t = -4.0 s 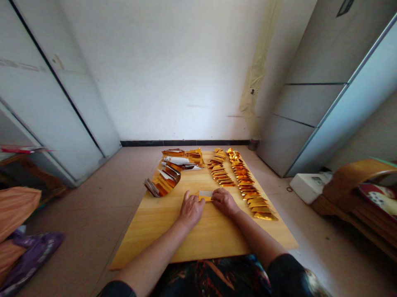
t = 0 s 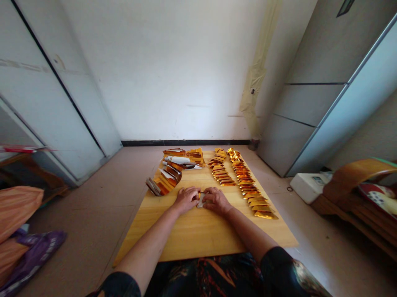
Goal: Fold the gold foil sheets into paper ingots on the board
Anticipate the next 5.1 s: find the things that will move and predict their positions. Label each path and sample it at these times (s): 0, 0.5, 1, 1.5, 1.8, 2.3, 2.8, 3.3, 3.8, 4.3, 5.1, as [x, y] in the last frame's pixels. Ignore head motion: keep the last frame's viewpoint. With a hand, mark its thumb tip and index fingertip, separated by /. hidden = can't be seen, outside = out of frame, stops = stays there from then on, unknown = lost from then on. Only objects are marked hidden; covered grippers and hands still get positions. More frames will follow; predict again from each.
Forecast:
left hand: [197, 201]/[198, 201] [197, 201]/[201, 192] [199, 203]/[202, 192] [197, 204]/[201, 195] [197, 205]/[201, 191] [197, 205]/[202, 196] [198, 205]/[200, 202] [198, 204]/[201, 204] [198, 204]/[200, 204] [199, 205]/[202, 202] [197, 202]/[202, 192]
right hand: [204, 206]/[202, 202] [203, 201]/[201, 202] [202, 204]/[200, 207] [203, 201]/[202, 202] [201, 200]/[202, 201] [200, 199]/[202, 199] [201, 200]/[202, 199] [205, 201]/[203, 201] [203, 200]/[203, 199] [204, 202]/[203, 204] [200, 205]/[200, 207]

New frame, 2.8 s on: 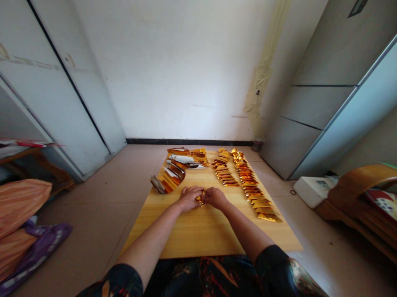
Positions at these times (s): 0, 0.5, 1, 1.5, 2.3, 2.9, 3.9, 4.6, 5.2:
left hand: [201, 204]/[203, 201] [201, 204]/[204, 203] [201, 204]/[203, 203] [202, 204]/[205, 202] [200, 201]/[205, 192] [200, 198]/[206, 196] [198, 199]/[202, 196] [200, 195]/[201, 198] [200, 192]/[200, 193]
right hand: [204, 200]/[205, 199] [207, 201]/[206, 201] [206, 200]/[206, 199] [207, 201]/[206, 204] [203, 205]/[203, 207] [208, 204]/[208, 206] [208, 200]/[208, 201] [213, 197]/[212, 199] [216, 192]/[215, 194]

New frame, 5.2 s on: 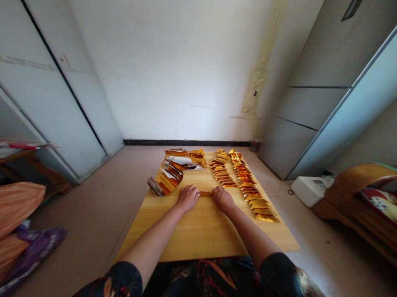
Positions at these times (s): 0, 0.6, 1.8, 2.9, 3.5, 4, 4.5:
left hand: [198, 194]/[198, 194] [199, 191]/[197, 193] [198, 190]/[198, 189] [200, 192]/[205, 190] stops
right hand: [214, 193]/[213, 195] [214, 192]/[215, 192] [214, 196]/[214, 189] [207, 190]/[204, 190] [203, 193]/[206, 191] [198, 195]/[205, 186] [207, 195]/[208, 189]

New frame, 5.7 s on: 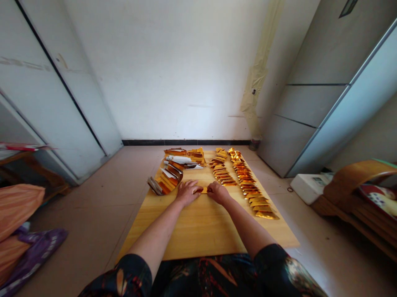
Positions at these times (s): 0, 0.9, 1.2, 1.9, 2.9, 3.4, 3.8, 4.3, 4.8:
left hand: [200, 193]/[202, 189] [197, 189]/[200, 189] [194, 189]/[198, 188] [196, 190]/[197, 191] [195, 189]/[196, 190] [193, 188]/[196, 188] [193, 190]/[196, 189] [193, 195]/[195, 193] [195, 193]/[196, 193]

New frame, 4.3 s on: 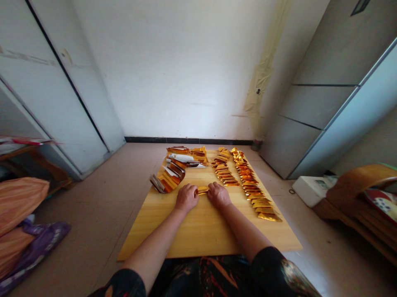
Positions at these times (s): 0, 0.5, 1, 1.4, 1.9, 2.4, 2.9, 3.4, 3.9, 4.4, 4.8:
left hand: [195, 194]/[197, 192] [197, 191]/[197, 192] [197, 191]/[197, 194] [198, 193]/[198, 192] [198, 191]/[196, 192] [193, 192]/[197, 191] [198, 191]/[202, 185] [202, 202]/[205, 193] [201, 204]/[203, 195] [201, 203]/[203, 196] [203, 198]/[204, 192]
right hand: [210, 190]/[210, 190] [208, 190]/[208, 191] [208, 190]/[208, 192] [210, 192]/[210, 194] [202, 191]/[200, 192] [209, 191]/[207, 192] [209, 190]/[208, 190] [210, 189]/[208, 191] [205, 189]/[202, 188] [200, 191]/[202, 187] [207, 187]/[204, 185]

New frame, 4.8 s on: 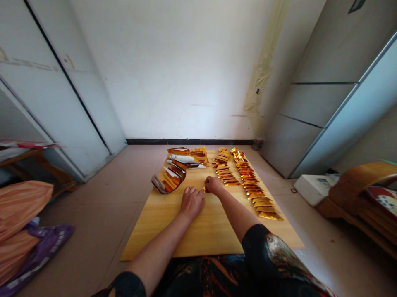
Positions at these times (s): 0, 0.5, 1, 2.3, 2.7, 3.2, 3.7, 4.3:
left hand: [204, 198]/[205, 192] [204, 193]/[204, 193] [203, 190]/[202, 194] [198, 189]/[200, 189] stops
right hand: [208, 187]/[205, 185] [218, 191]/[212, 189] [213, 189]/[211, 190] [213, 189]/[212, 190] [208, 189]/[210, 190] [210, 188]/[209, 190] stops

